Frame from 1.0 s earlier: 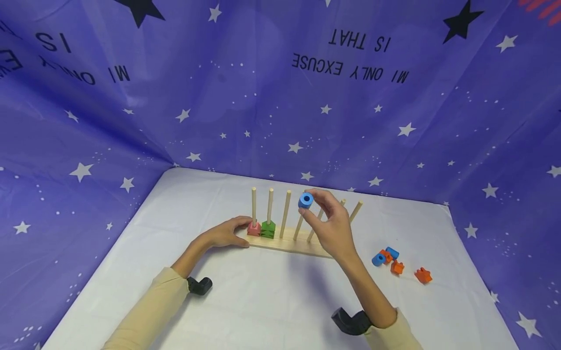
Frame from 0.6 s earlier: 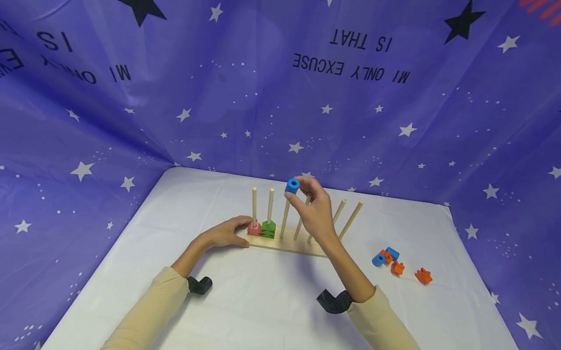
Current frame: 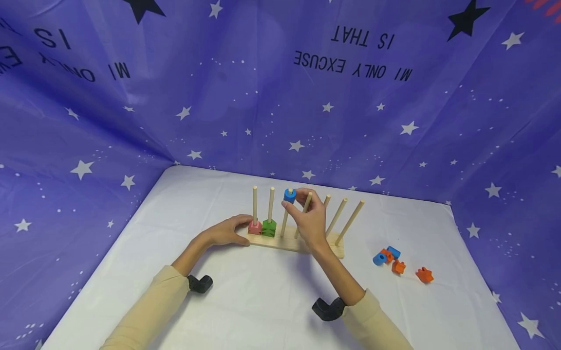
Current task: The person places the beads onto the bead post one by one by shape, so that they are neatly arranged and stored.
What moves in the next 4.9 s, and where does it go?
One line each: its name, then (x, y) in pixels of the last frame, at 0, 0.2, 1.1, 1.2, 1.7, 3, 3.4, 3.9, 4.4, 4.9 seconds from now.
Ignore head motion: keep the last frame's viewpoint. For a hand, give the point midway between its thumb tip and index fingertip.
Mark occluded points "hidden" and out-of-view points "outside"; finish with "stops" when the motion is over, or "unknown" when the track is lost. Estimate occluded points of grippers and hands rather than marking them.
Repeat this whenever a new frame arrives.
blue cylindrical bead: (289, 195) (287, 210) (283, 232) stops
blue cylindrical bead: (394, 252) (394, 252) (394, 252) (394, 252) (394, 252) (395, 240) (385, 214) (328, 192) (292, 184) (290, 194)
right hand: (287, 198) (284, 212) (282, 233) (284, 233) (335, 247) (393, 242) (383, 215) (324, 196) (287, 185) (285, 196)

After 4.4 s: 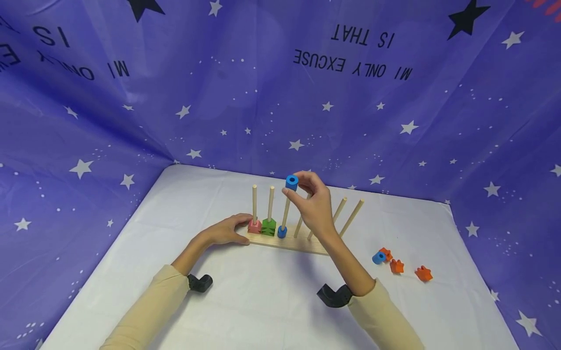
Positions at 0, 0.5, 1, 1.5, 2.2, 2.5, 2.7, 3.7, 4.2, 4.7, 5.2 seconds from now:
blue cylindrical bead: (292, 183) (290, 193) (284, 221) (284, 225) stops
blue cylindrical bead: (379, 258) (379, 258) (379, 258) (379, 258) (379, 258) (379, 257) (378, 256) (351, 222) (308, 186) (290, 187) (289, 196)
right hand: (287, 184) (285, 195) (281, 222) (283, 228) (375, 263) (382, 262) (380, 259) (350, 223) (307, 187) (288, 187) (287, 198)

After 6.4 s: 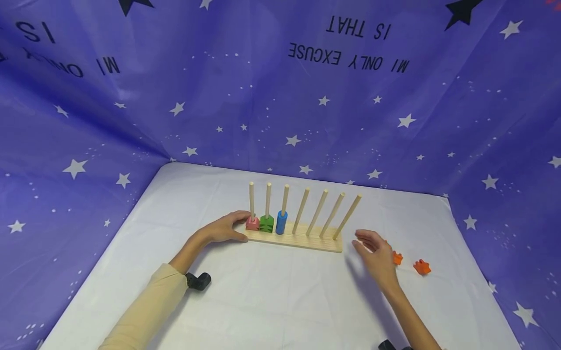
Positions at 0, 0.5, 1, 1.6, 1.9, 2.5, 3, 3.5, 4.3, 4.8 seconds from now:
orange star-shaped bead: (381, 245) (381, 244) (380, 232) (348, 198) (329, 186) (308, 185) (302, 204) (294, 228) stops
right hand: (354, 238) (383, 244) (378, 233) (346, 199) (327, 187) (305, 186) (301, 203) (294, 229) (351, 241) (403, 255)

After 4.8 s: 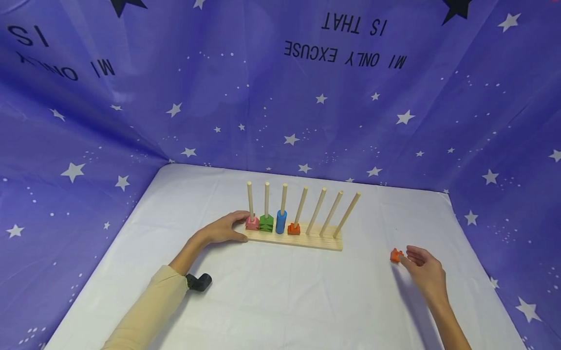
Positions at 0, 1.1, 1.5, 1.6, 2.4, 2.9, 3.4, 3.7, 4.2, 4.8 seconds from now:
orange star-shaped bead: (396, 256) (382, 237) (371, 216) (362, 209) (317, 187) (308, 184) (305, 188) (301, 204) (296, 223) (296, 224)
right hand: (403, 252) (382, 237) (369, 216) (361, 210) (314, 188) (305, 184) (302, 187) (298, 205) (295, 224) (361, 242)

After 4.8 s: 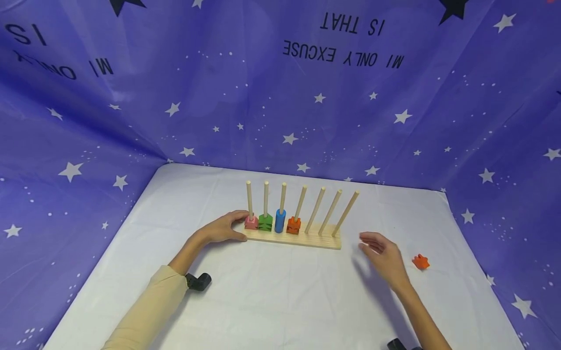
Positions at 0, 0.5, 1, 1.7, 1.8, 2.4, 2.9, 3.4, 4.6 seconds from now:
orange star-shaped bead: (421, 262) (421, 262) (421, 261) (377, 221) (371, 216) (335, 191) (308, 180) (303, 197) (296, 216)
right hand: (360, 241) (425, 255) (418, 260) (375, 222) (368, 219) (332, 192) (304, 180) (301, 197) (387, 226)

